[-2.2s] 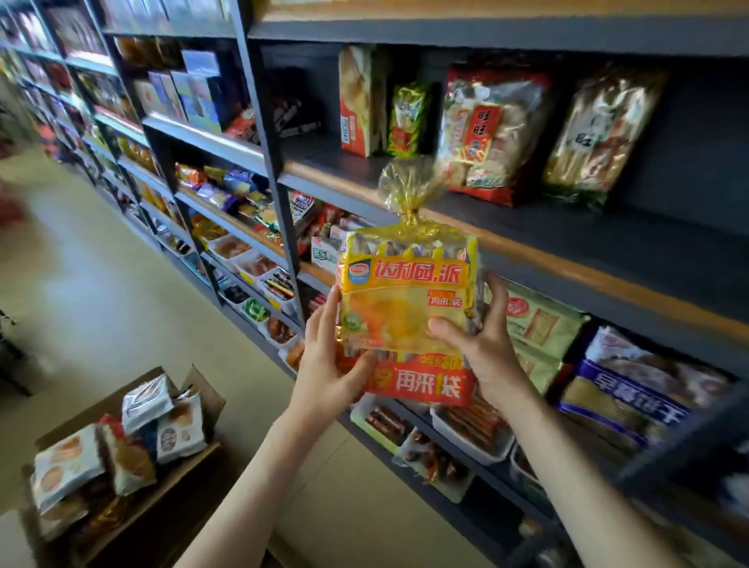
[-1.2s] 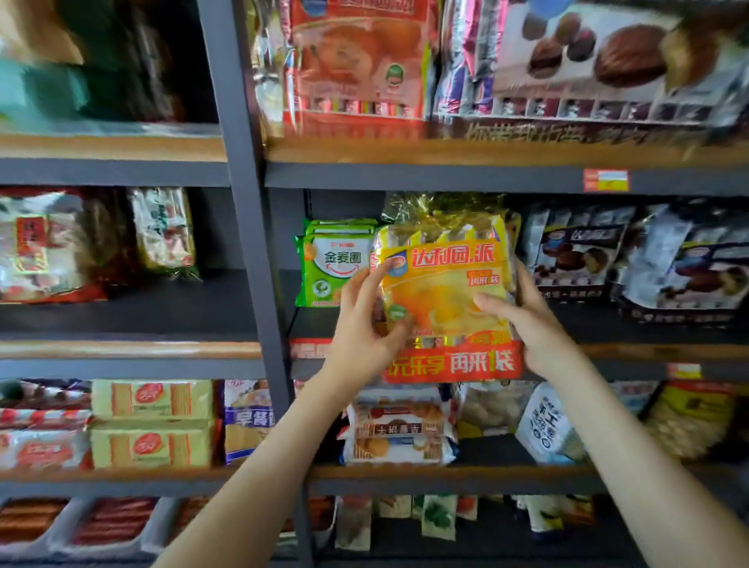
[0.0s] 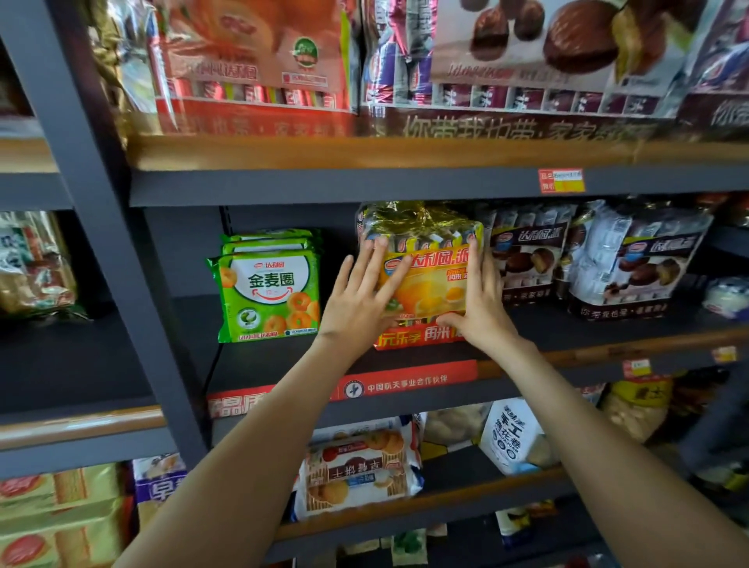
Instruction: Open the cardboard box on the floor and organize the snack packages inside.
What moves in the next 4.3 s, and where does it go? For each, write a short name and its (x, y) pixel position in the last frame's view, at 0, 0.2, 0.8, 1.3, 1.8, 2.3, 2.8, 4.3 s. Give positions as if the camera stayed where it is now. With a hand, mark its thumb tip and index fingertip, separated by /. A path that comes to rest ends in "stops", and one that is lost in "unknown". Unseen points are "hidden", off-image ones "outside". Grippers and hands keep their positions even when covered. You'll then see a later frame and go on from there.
left hand: (389, 327)/(396, 259) (394, 333)/(401, 261) (306, 493)/(311, 461) outside unknown
right hand: (432, 317)/(477, 239) (440, 319)/(481, 244) (346, 467)/(336, 443) outside outside outside outside outside

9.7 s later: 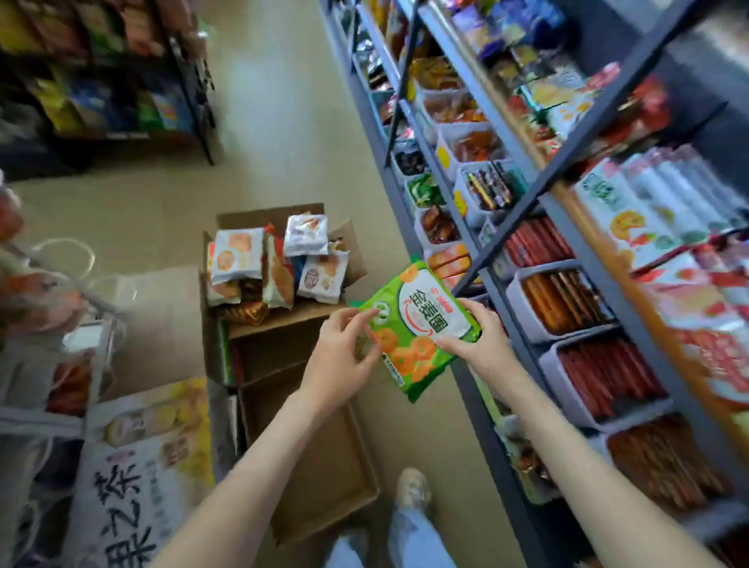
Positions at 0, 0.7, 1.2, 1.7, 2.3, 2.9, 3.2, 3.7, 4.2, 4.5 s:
green ring biscuit pack: (418, 328) outside hidden hidden hidden hidden hidden hidden hidden hidden
left hand: (383, 342)/(377, 312) outside unknown

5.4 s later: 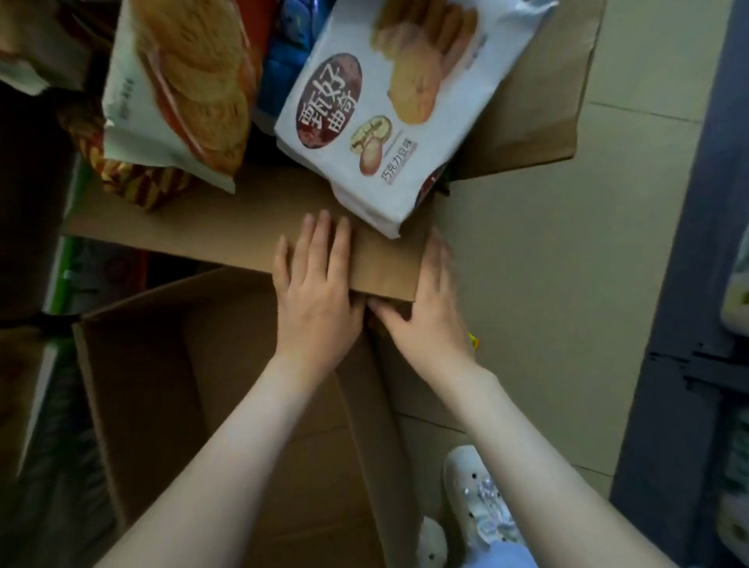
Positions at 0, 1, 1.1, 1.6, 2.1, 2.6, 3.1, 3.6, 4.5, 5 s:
small orange finger biscuit bag: hidden (628, 400) outside hidden hidden hidden hidden hidden hidden hidden
left hand: (359, 280)/(338, 219) (559, 454)/(632, 275) outside unknown
right hand: (368, 297)/(431, 225) (694, 562)/(747, 351) unknown

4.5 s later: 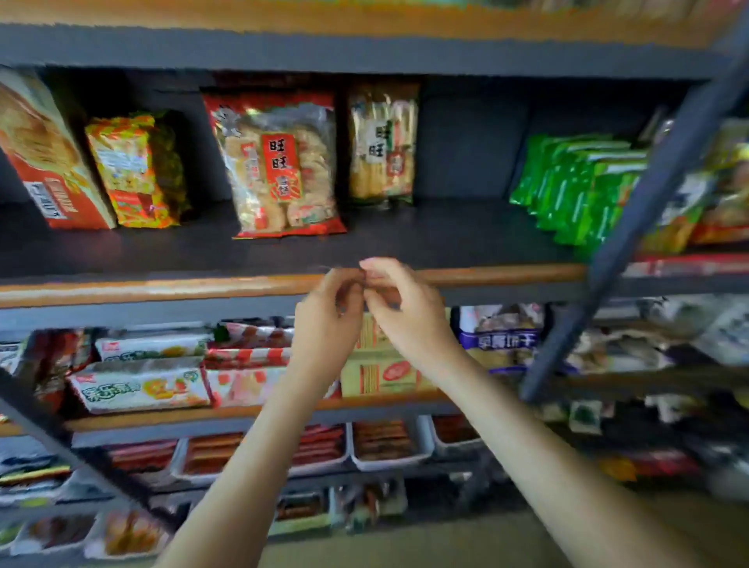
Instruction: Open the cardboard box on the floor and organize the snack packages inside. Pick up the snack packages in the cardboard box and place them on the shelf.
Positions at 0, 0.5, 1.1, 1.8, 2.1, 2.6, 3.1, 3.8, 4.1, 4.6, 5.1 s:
left hand: (354, 287)/(363, 275) (550, 483)/(557, 489) (492, 492)/(494, 494) outside outside outside outside outside outside outside outside
right hand: (369, 293)/(359, 266) (615, 493)/(607, 482) (538, 483)/(526, 473) outside outside outside outside outside outside outside outside

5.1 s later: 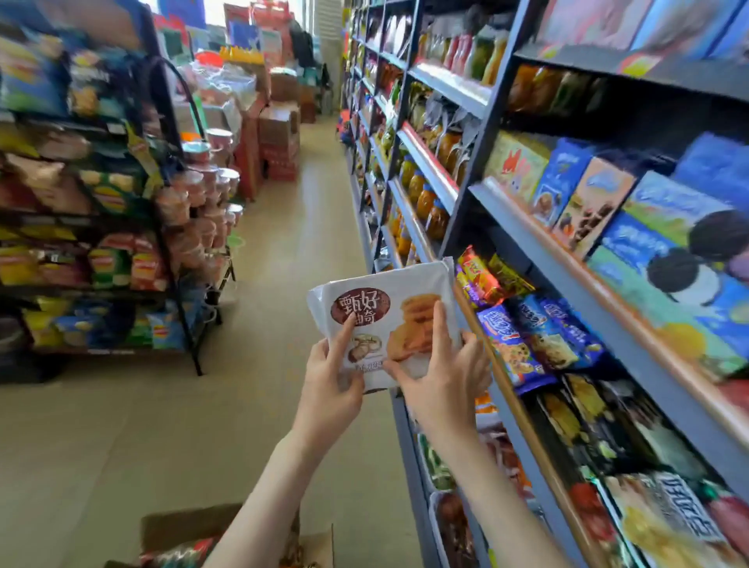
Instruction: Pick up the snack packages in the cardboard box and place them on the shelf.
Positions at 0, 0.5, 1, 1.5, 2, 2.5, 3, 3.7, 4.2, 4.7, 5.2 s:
white cookie pack with brown logo: (386, 326) (611, 260) outside outside outside outside outside outside hidden hidden hidden
left hand: (356, 370)/(352, 315) (550, 299)/(548, 234) (705, 322)/(711, 238) outside outside outside outside outside (439, 459)/(447, 437) outside outside
right hand: (377, 363)/(441, 304) (579, 305)/(699, 254) (724, 344)/outside outside unknown

